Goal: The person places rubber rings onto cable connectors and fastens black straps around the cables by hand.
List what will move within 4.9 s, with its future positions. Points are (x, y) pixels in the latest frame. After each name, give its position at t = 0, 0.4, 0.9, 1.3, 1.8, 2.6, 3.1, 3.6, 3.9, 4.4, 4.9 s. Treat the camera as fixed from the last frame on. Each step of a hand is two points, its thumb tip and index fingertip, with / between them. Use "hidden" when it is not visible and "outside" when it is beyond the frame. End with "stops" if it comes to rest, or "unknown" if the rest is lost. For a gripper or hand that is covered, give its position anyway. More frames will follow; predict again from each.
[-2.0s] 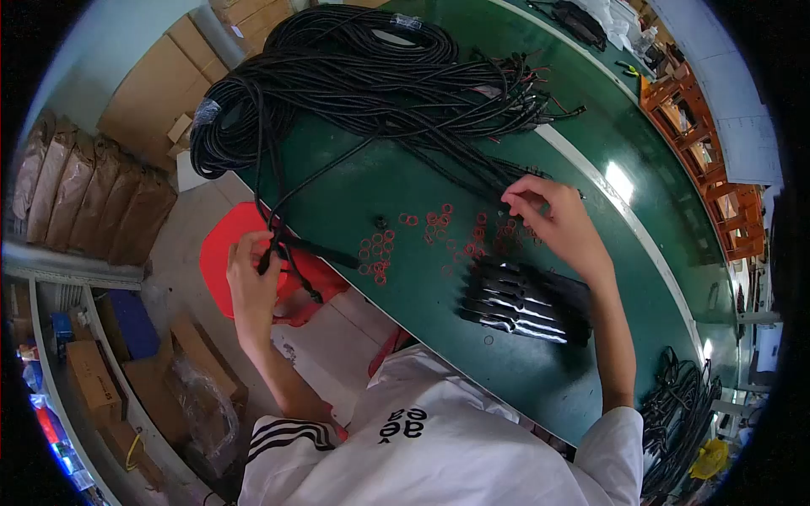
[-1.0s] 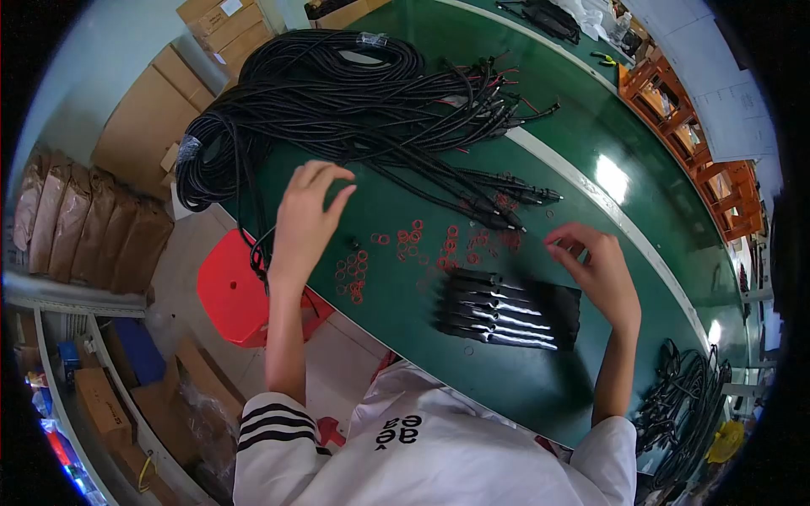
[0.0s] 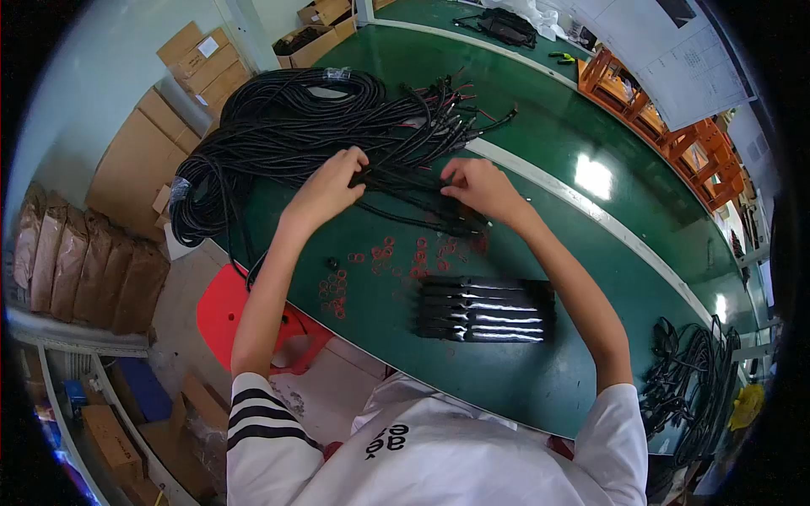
black cable with plug connector: hidden hidden (364, 173) (394, 150) (414, 133) (521, 175) (406, 159) (410, 210) (355, 274) (368, 329) (378, 359)
left hand: (358, 182)/(360, 161) (383, 195)/(373, 186) (379, 174)/(365, 170) (350, 149)/(351, 178) (412, 140)/(399, 169) (494, 187)/(486, 185) (462, 169)/(469, 186) (426, 254)/(440, 265) (375, 290)/(403, 293) (398, 313)/(415, 313) (431, 322)/(432, 305)
right hand: (444, 190)/(450, 181) (445, 169)/(449, 165) (390, 160)/(395, 156) (427, 139)/(418, 125) (431, 121)/(427, 111) (532, 179)/(524, 160) (413, 309)/(434, 310) (425, 310)/(441, 315) (426, 310)/(441, 315) (430, 311)/(443, 315) (446, 309)/(454, 315)

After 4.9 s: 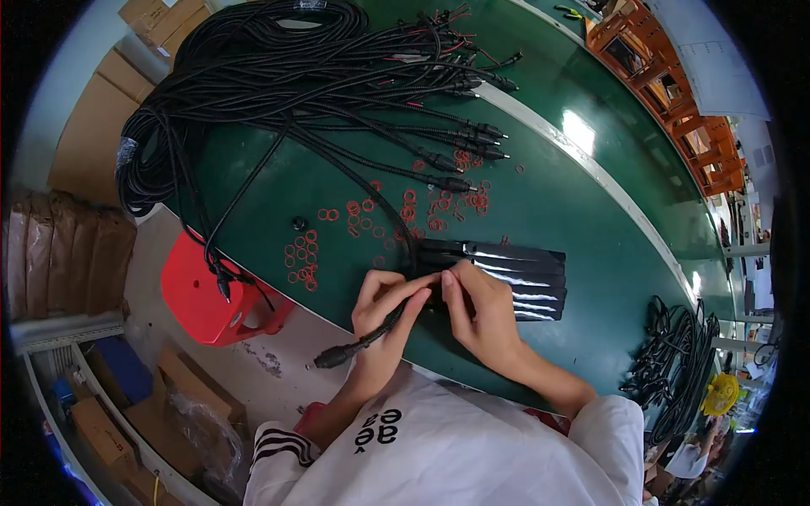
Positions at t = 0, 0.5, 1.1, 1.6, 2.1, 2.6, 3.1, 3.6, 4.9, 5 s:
black cable with plug connector: (362, 343) (364, 348) (357, 345) (376, 360) (366, 358) (372, 359) (373, 359) (379, 356) (579, 177) (586, 191)
black hook-and-loop strap: hidden hidden hidden hidden hidden (445, 289) (454, 284) (575, 299) (675, 175) (662, 167)
left hand: (424, 296)/(426, 276) (426, 297)/(427, 282) (428, 295)/(428, 275) (420, 295)/(438, 279) (421, 298)/(432, 276) (427, 307)/(429, 283) (427, 295)/(423, 279) (435, 282)/(429, 278) (561, 184)/(569, 173) (571, 186)/(581, 174)
right hand: (443, 281)/(453, 289) (441, 289)/(457, 289) (452, 293)/(453, 279) (451, 300)/(448, 286) (441, 300)/(454, 299) (438, 303)/(449, 303) (463, 297)/(478, 293) (644, 301)/(637, 294) (710, 190)/(703, 186) (710, 179)/(701, 176)

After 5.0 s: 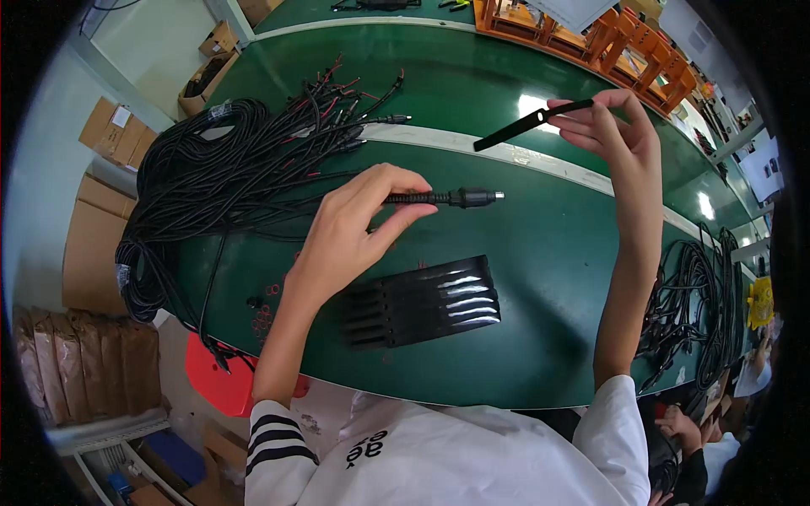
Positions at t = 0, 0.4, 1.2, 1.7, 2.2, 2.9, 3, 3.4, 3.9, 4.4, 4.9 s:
black cable with plug connector: (434, 199) (423, 203) (415, 206) (409, 210) (380, 203) (385, 220) (389, 223) (393, 224) (391, 225) (400, 228) (408, 212)
black hook-and-loop strap: (532, 121) (434, 147) (395, 235) (382, 256) (376, 269) (381, 294) (383, 300) (396, 262) (379, 291) (415, 306) (427, 285)
left hand: (416, 202)/(420, 186) (394, 204)/(392, 183) (381, 211)/(380, 196) (377, 204)/(382, 194) (367, 239)/(368, 233) (385, 255)/(374, 258) (386, 258)/(376, 261) (388, 258)/(385, 247) (384, 256)/(384, 238) (399, 248)/(397, 237) (404, 241)/(406, 226)
right hand: (598, 99)/(588, 102) (494, 96)/(486, 102) (421, 144)/(426, 154) (408, 199)/(404, 191) (390, 202)/(403, 186) (392, 231)/(401, 214) (394, 236)/(402, 216) (402, 238)/(410, 214) (398, 236)/(405, 211) (421, 251)/(392, 215) (432, 226)/(412, 197)

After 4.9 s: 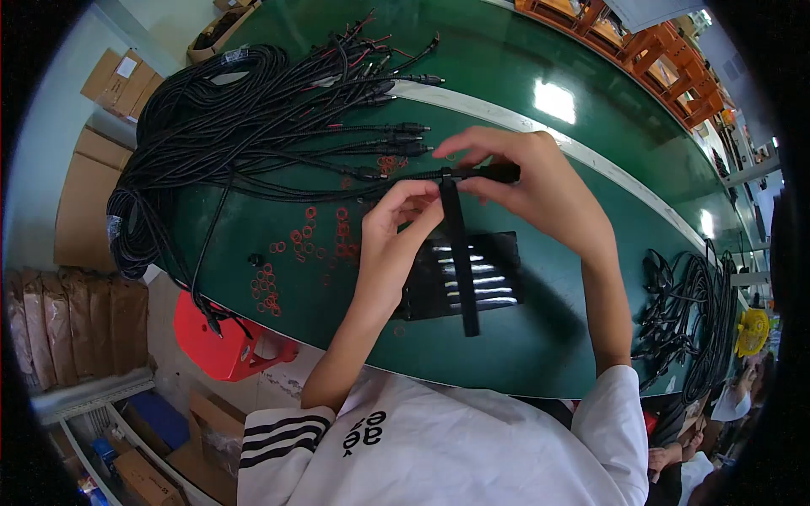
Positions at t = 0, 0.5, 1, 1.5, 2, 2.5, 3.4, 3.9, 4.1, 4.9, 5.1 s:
black cable with plug connector: (449, 173) (448, 174) (449, 180) (454, 175) (457, 181) (455, 181) (451, 168) (459, 171) (460, 175) (452, 184) (451, 189)
black hook-and-loop strap: (461, 256) (472, 121) (466, 123) (492, 112) (503, 123) (493, 133) (511, 128) (482, 137) (478, 140) (450, 160) (455, 189)
left hand: (440, 205)/(441, 190) (447, 204)/(446, 194) (448, 197)/(455, 200) (454, 196)/(464, 199) (449, 194)/(447, 189) (446, 198)/(442, 194) (442, 181)/(454, 171) (449, 177)/(462, 156) (453, 179)/(466, 158) (446, 196)/(438, 174) (447, 204)/(433, 184)
right hand: (474, 192)/(457, 157) (463, 176)/(473, 164) (461, 172)/(475, 165) (470, 163)/(486, 164) (474, 169)/(489, 167) (469, 172)/(482, 172) (467, 170)/(472, 169) (474, 159)/(481, 165) (477, 159)/(484, 167) (463, 167)/(466, 175) (463, 168)/(460, 177)

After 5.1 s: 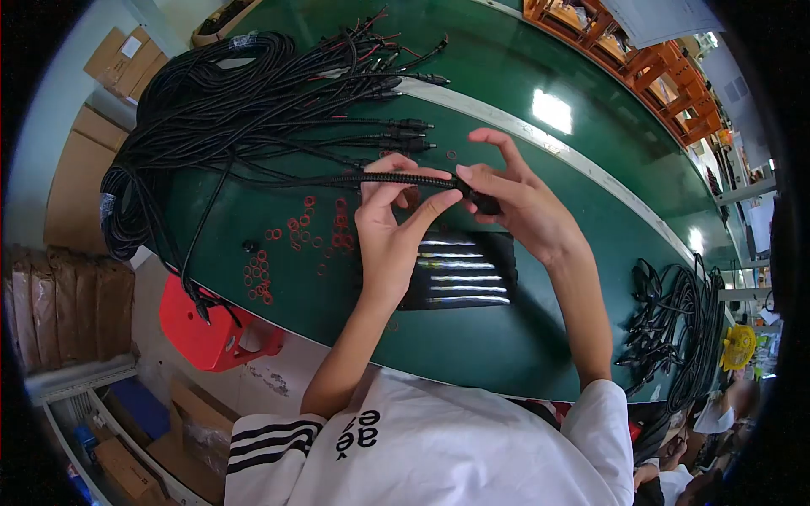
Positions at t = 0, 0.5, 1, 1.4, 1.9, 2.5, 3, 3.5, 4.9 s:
black cable with plug connector: (456, 185) (459, 191) (333, 338) (294, 366) (270, 337) stops
black hook-and-loop strap: (459, 185) (464, 191) (357, 334) hidden hidden hidden hidden hidden hidden
left hand: (450, 198)/(438, 178) (458, 204)/(448, 185) (345, 339)/(309, 286) (311, 373)/(300, 352) (303, 362)/(288, 349) (360, 321)/(348, 297) (358, 312)/(347, 293) (358, 310)/(348, 283) (391, 220)/(400, 206)
right hand: (469, 165)/(465, 174) (474, 188)/(465, 187) (529, 145)/(491, 181) (378, 274)/(408, 270) (356, 301)/(378, 299) (361, 297)/(374, 299) (360, 286)/(379, 297) (369, 288)/(380, 296) (516, 171)/(503, 160)

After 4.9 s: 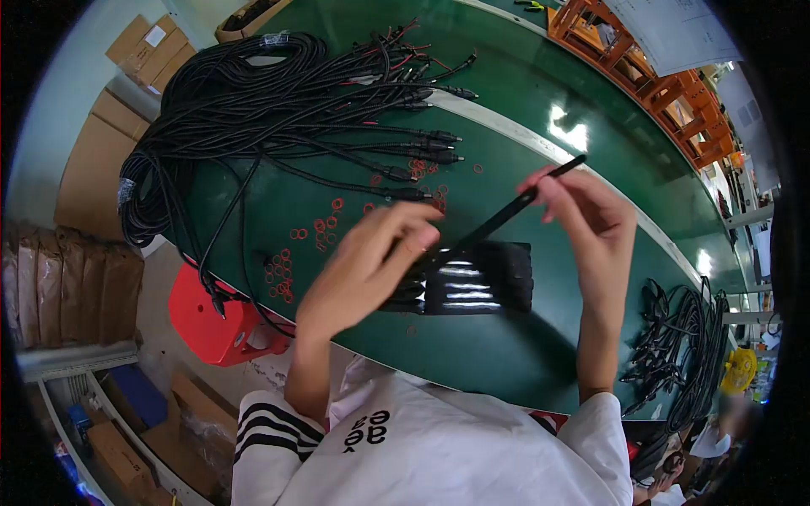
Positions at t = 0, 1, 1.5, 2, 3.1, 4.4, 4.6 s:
black cable with plug connector: (385, 192) (326, 146) (349, 156) (353, 163) (354, 194) (365, 201) (359, 202)
black hook-and-loop strap: (496, 220) (341, 166) (344, 219) (345, 226) (312, 267) (325, 257) (352, 205)
left hand: (424, 228)/(431, 215) (311, 155)/(313, 144) (326, 163)/(329, 151) (331, 168)/(333, 159) (338, 220)/(337, 230) (347, 219)/(349, 208) (347, 214)/(348, 219)
right hand: (545, 190)/(533, 179) (382, 78)/(381, 82) (352, 139)/(348, 160) (346, 146)/(350, 170) (345, 190)/(349, 198) (352, 197)/(353, 203) (355, 204)/(356, 204)

